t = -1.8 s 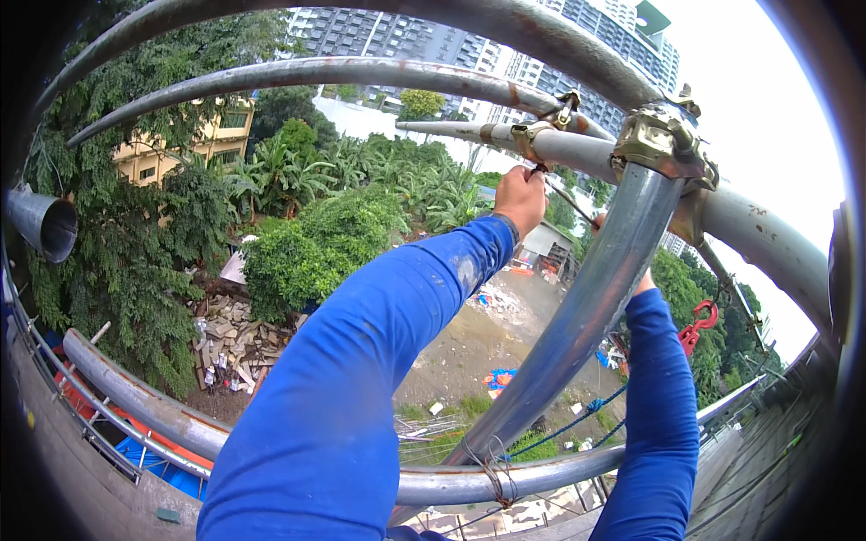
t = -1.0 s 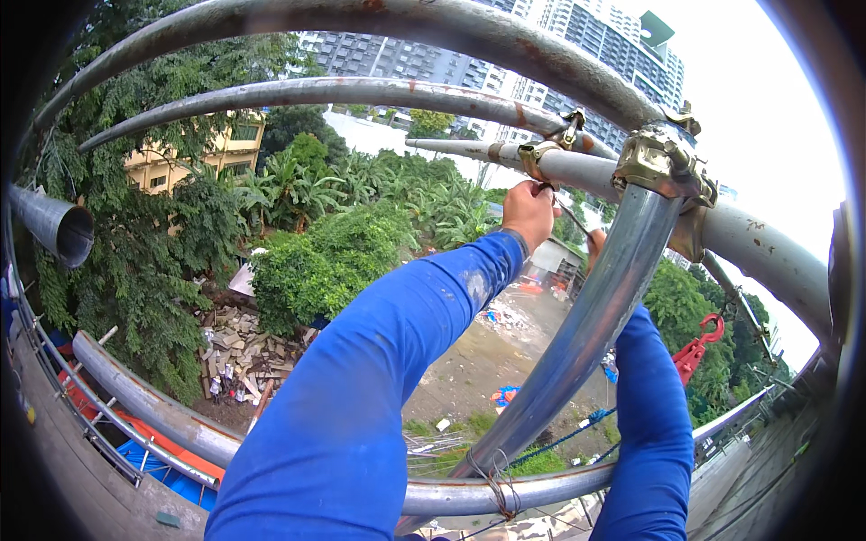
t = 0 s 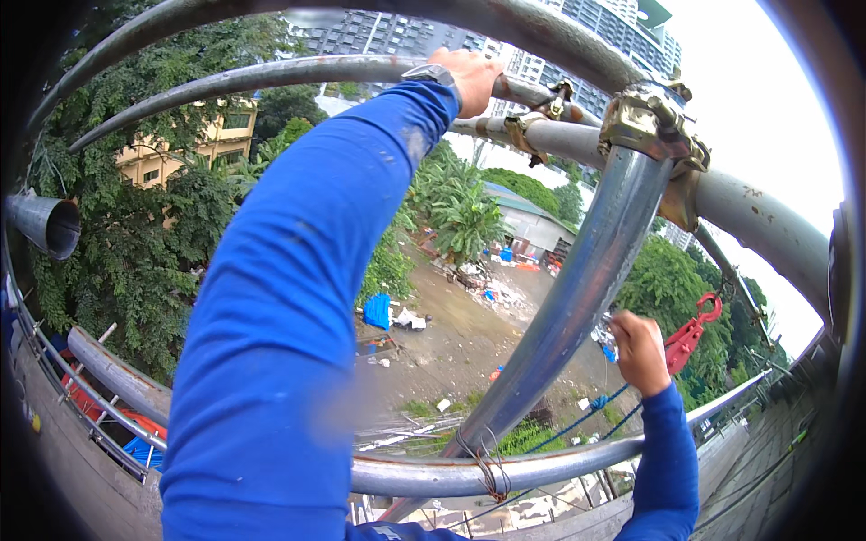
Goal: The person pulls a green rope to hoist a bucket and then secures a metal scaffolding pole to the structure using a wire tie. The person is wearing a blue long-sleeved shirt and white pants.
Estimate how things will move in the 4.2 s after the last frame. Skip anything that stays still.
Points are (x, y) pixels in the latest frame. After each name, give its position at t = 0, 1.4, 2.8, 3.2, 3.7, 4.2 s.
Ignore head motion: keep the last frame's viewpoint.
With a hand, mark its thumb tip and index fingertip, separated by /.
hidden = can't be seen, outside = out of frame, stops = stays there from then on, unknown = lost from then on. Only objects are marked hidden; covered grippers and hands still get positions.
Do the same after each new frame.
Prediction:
metal ring wrench: (606, 319) (560, 207) (557, 197) (562, 190) (556, 202) (511, 183)
left hand: (483, 96)/(493, 75) (533, 175)/(527, 193) (539, 164)/(539, 166) (531, 164)/(537, 175) (442, 86)/(446, 50) (442, 90)/(440, 60)
right hand: (614, 329)/(614, 330) (599, 249)/(595, 235) (572, 219)/(575, 227) (586, 228)/(591, 227) (584, 230)/(569, 241) (538, 204)/(538, 220)

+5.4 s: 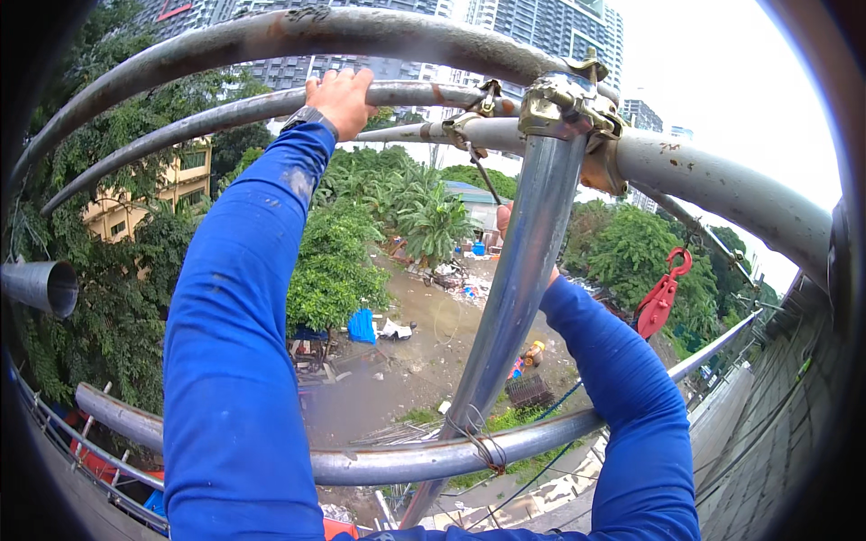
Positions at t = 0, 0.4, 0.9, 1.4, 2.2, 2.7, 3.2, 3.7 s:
metal ring wrench: (487, 181) (475, 179) hidden hidden (496, 240) (508, 213) (508, 208) (507, 203)
left hand: (368, 109)/(365, 79) (372, 115)/(369, 83) (349, 106)/(352, 71) (337, 108)/(343, 72) (368, 98)/(373, 76) (371, 101)/(373, 87) (374, 114)/(371, 81) (389, 105)/(378, 87)
right hand: (492, 222)/(491, 219) (486, 183)/(481, 201) (476, 275)/(457, 278) (472, 298)/(451, 311) (498, 303)/(488, 331) (502, 308)/(486, 331) (494, 303)/(467, 315) (501, 310)/(483, 335)

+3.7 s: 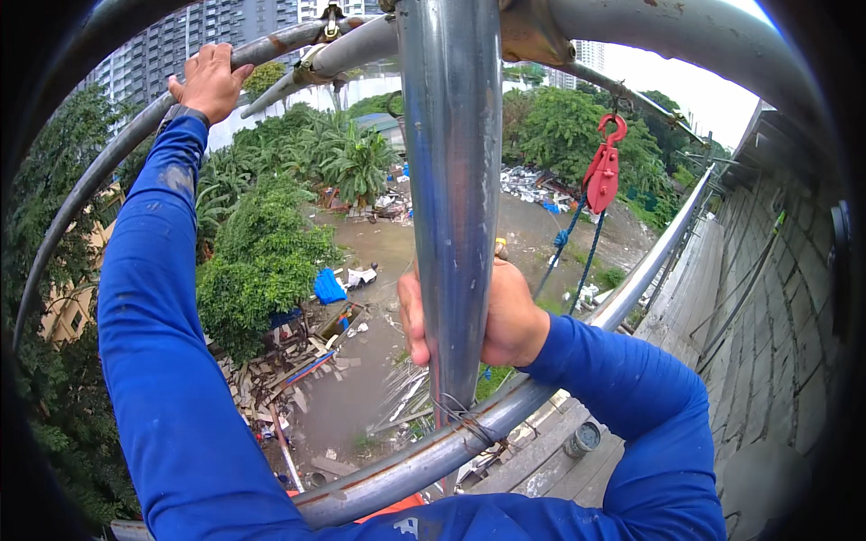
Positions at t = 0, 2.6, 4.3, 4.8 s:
right hand: (439, 265)/(428, 304) (571, 367)/(562, 363) unknown

